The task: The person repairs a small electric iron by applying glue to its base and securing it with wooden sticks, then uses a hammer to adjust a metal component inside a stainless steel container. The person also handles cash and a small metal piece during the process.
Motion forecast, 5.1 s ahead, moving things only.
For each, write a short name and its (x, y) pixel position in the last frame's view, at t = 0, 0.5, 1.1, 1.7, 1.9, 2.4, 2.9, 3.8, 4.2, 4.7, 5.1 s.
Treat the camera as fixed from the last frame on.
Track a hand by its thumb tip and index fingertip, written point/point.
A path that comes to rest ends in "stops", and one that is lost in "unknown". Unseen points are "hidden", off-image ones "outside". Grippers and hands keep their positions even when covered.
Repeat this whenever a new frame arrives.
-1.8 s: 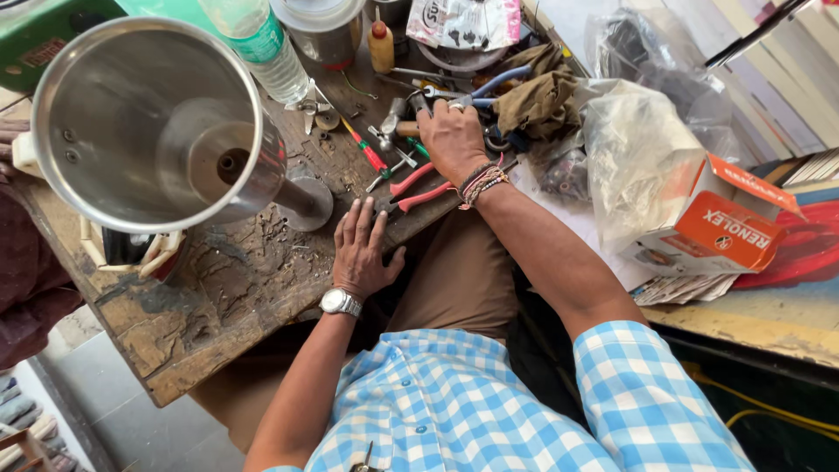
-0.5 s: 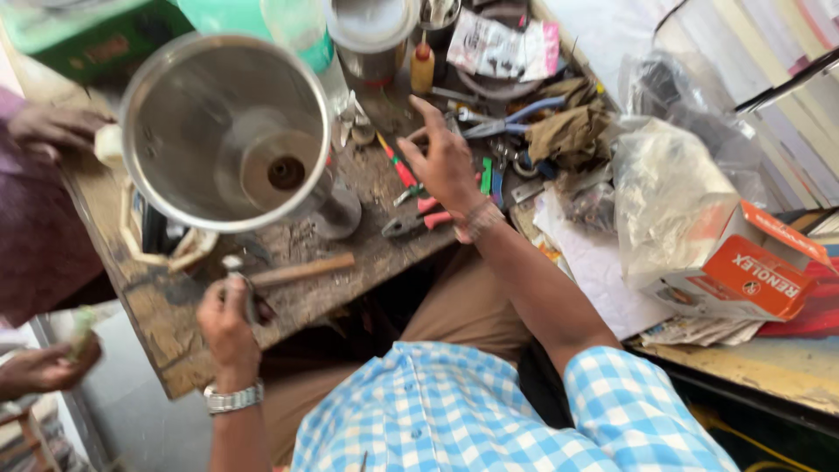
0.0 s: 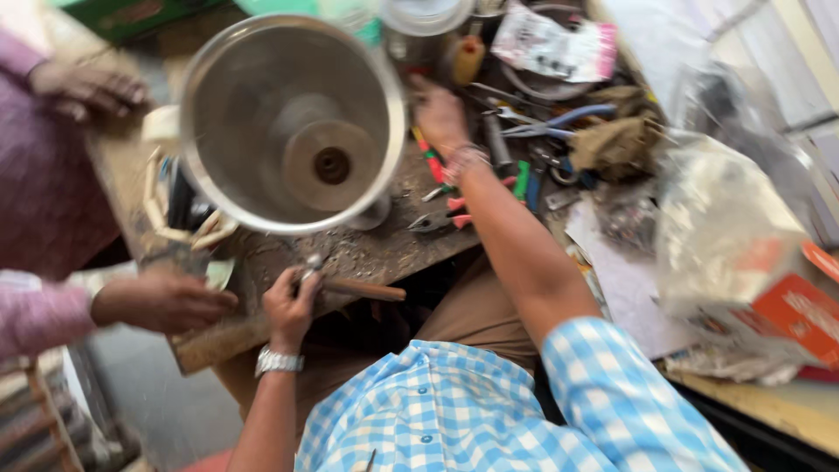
ball-peen hammer with wooden handle: (345, 285) (354, 264) (357, 246) stops
folded green banknote: (219, 275) (219, 275) (242, 281) (456, 203) stops
left hand: (314, 273)/(311, 271) (293, 258)/(274, 251) (252, 278)/(226, 283) (456, 230)/(433, 202) (421, 364)/(411, 349) (409, 419)/(403, 419) (389, 412)/(391, 409) (465, 285)/(441, 230) (424, 253)/(435, 231) (436, 261)/(433, 232) (427, 270)/(438, 230)
right hand: (420, 93)/(413, 69) (378, 306)/(360, 278) (400, 315)/(387, 295) (463, 368)/(455, 349) outside unknown

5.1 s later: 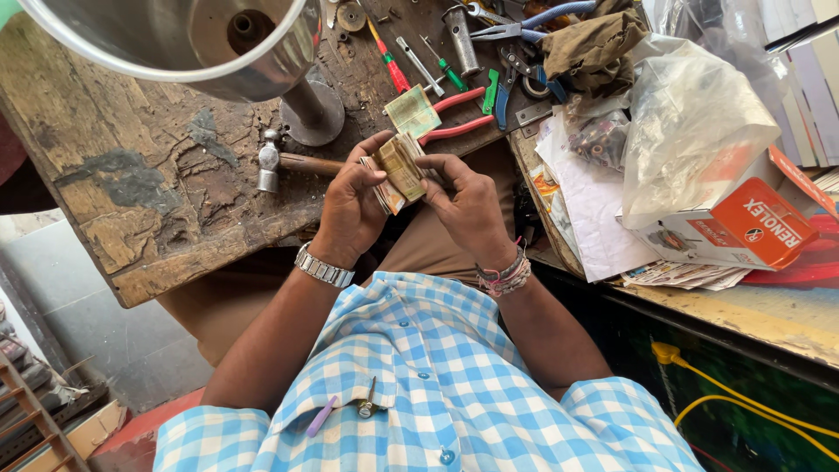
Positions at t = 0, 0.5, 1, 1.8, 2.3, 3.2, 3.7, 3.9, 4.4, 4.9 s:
wad of folded banknotes: (397, 173) (401, 165) (397, 168) (405, 180) (407, 194) (349, 256) (322, 258) (321, 254) (329, 236) (338, 217)
yellow banknote: hidden hidden hidden (417, 193) (414, 195) (245, 199) outside outside outside hidden
left hand: (377, 175)/(390, 133) (390, 161)/(392, 130) (377, 165)/(391, 130) (413, 176)/(405, 143) (409, 186)/(422, 156) (344, 236)/(364, 223) (304, 216)/(341, 214) (301, 214)/(340, 206) (318, 214)/(347, 184) (342, 213)/(346, 180)
right hand: (424, 181)/(419, 161) (407, 192)/(410, 165) (418, 175)/(417, 168) (426, 160)/(421, 144) (427, 177)/(425, 164) (286, 198)/(270, 177) (27, 121)/outside (37, 117)/(12, 82) (21, 134)/outside (397, 124)/(396, 94)

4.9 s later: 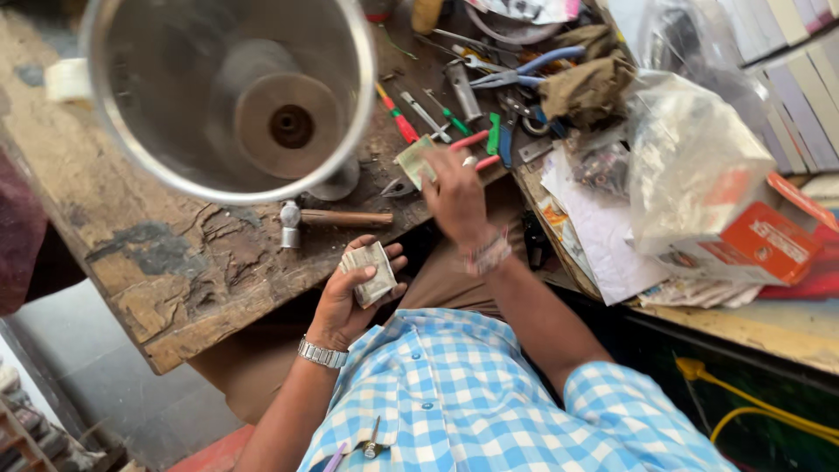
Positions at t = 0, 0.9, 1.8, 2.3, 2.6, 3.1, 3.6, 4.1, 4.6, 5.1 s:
wad of folded banknotes: (370, 274) (408, 238) hidden hidden hidden hidden hidden hidden hidden hidden
steel punch rod: hidden hidden hidden hidden hidden hidden hidden outside (365, 96) (408, 256)
clear plastic water bottle with green label: hidden outside outside outside outside outside outside (75, 8) stops
left hand: (375, 270)/(373, 237) (378, 257)/(379, 202) (358, 424)/(381, 362) (355, 420)/(351, 342) (345, 256)/(331, 232) (307, 219)/(249, 205) (305, 219)/(250, 206) (305, 221)/(259, 204) (295, 228)/(255, 212) (412, 286)/(405, 254)
right hand: (417, 181)/(416, 155) (401, 257)/(399, 223) unknown

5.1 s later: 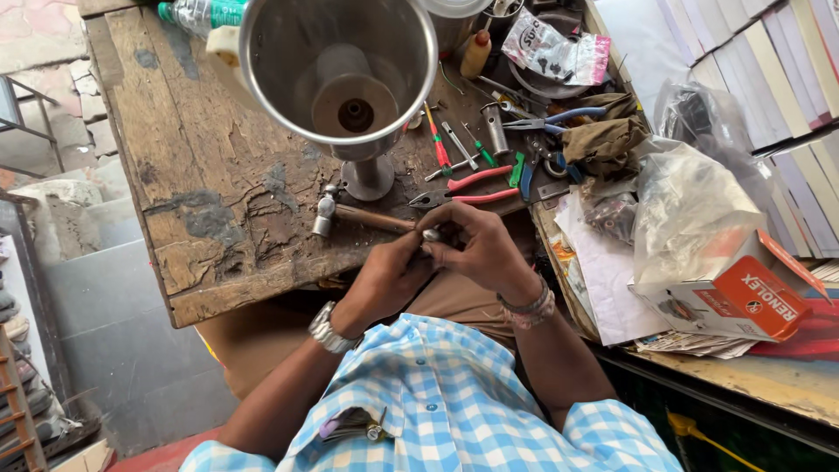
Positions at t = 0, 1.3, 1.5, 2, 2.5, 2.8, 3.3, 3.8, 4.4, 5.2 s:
ball-peen hammer with wooden handle: (363, 216) (363, 216) (363, 216) (363, 216) (363, 216) (363, 216) (357, 225) outside outside outside
steel punch rod: (430, 236) (326, 69) (334, 80) (329, 66) (341, 64) stops
large stainless steel mixer jar with white handle: (340, 63) (374, 119) (369, 112) (352, 79) (347, 55) stops
left hand: (427, 266)/(426, 238) (335, 84)/(315, 24) (340, 94)/(331, 41) (337, 66)/(315, 13) (342, 63)/(317, 35) (348, 61)/(329, 31) (349, 71)/(324, 26) (352, 70)/(324, 30) stops
right hand: (435, 239)/(432, 213) (417, 183)/(406, 170) (414, 185)/(403, 169) (395, 154)/(380, 129) (481, 156)/(479, 142) (431, 211)/(433, 207) (369, 250)/(362, 224) (631, 81)/outside (543, 15)/outside outside

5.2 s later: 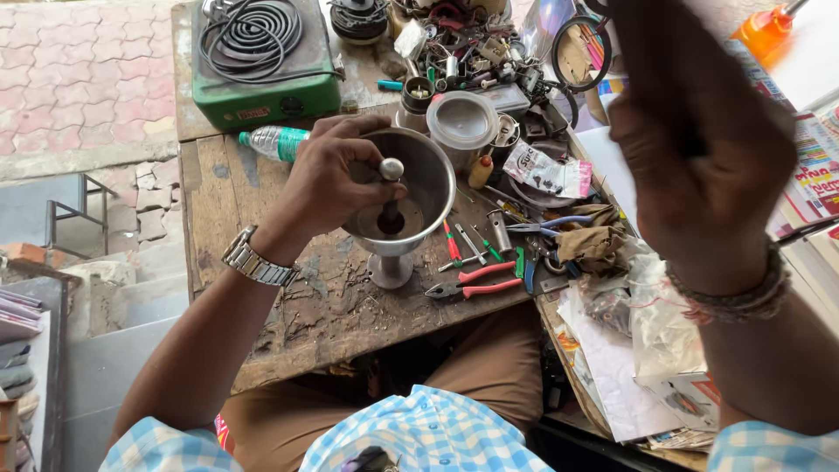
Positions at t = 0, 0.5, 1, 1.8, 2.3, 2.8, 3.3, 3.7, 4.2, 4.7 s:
ball-peen hammer with wooden handle: (662, 59) (667, 63) (455, 159) (565, 137) (453, 276) (441, 256) stops
steel punch rod: (391, 191) (391, 192) (393, 194) (383, 193) (240, 287) (344, 271) (358, 269) stops
left hand: (397, 200)/(384, 178) (397, 201)/(383, 180) (398, 201)/(384, 180) (401, 191)/(393, 169) (285, 276)/(278, 262) (358, 283)/(364, 269) (338, 333)/(319, 310) (316, 329)/(286, 304) (314, 327)/(284, 302) (313, 324)/(283, 296)
right hand: (570, 146)/(572, 78) (538, 164)/(525, 123) (513, 189)/(497, 153) (580, 205)/(616, 162) (467, 289)/(470, 268) (478, 299)/(484, 268) (558, 348)/(557, 327) (566, 355)/(570, 328) (562, 350)/(566, 326) (560, 347)/(563, 320)

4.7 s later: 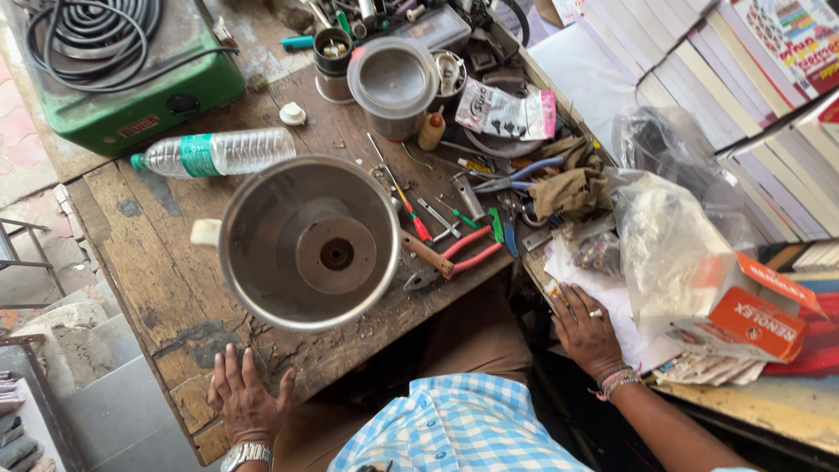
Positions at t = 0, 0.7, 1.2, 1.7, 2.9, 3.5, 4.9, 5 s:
steel punch rod: (326, 273) (326, 273) (326, 273) hidden (303, 254) (105, 219) (344, 225) (345, 224)
large stainless steel mixer jar with white handle: (311, 244) (311, 244) (311, 244) (311, 244) (311, 244) (311, 244) (329, 263) (328, 261)
left hand: (289, 371)/(246, 350) (279, 359)/(239, 336) (275, 357)/(236, 333) (280, 373)/(238, 350) (312, 314)/(325, 302) (77, 310)/(25, 316) (313, 308)/(305, 281) (319, 307)/(308, 280)
right hand: (556, 320)/(555, 293) (546, 304)/(543, 276) (542, 303)/(537, 275) (549, 321)/(548, 295) (372, 332)/(400, 252) (411, 281)/(412, 249) (365, 350)/(374, 325) (362, 348)/(371, 323)

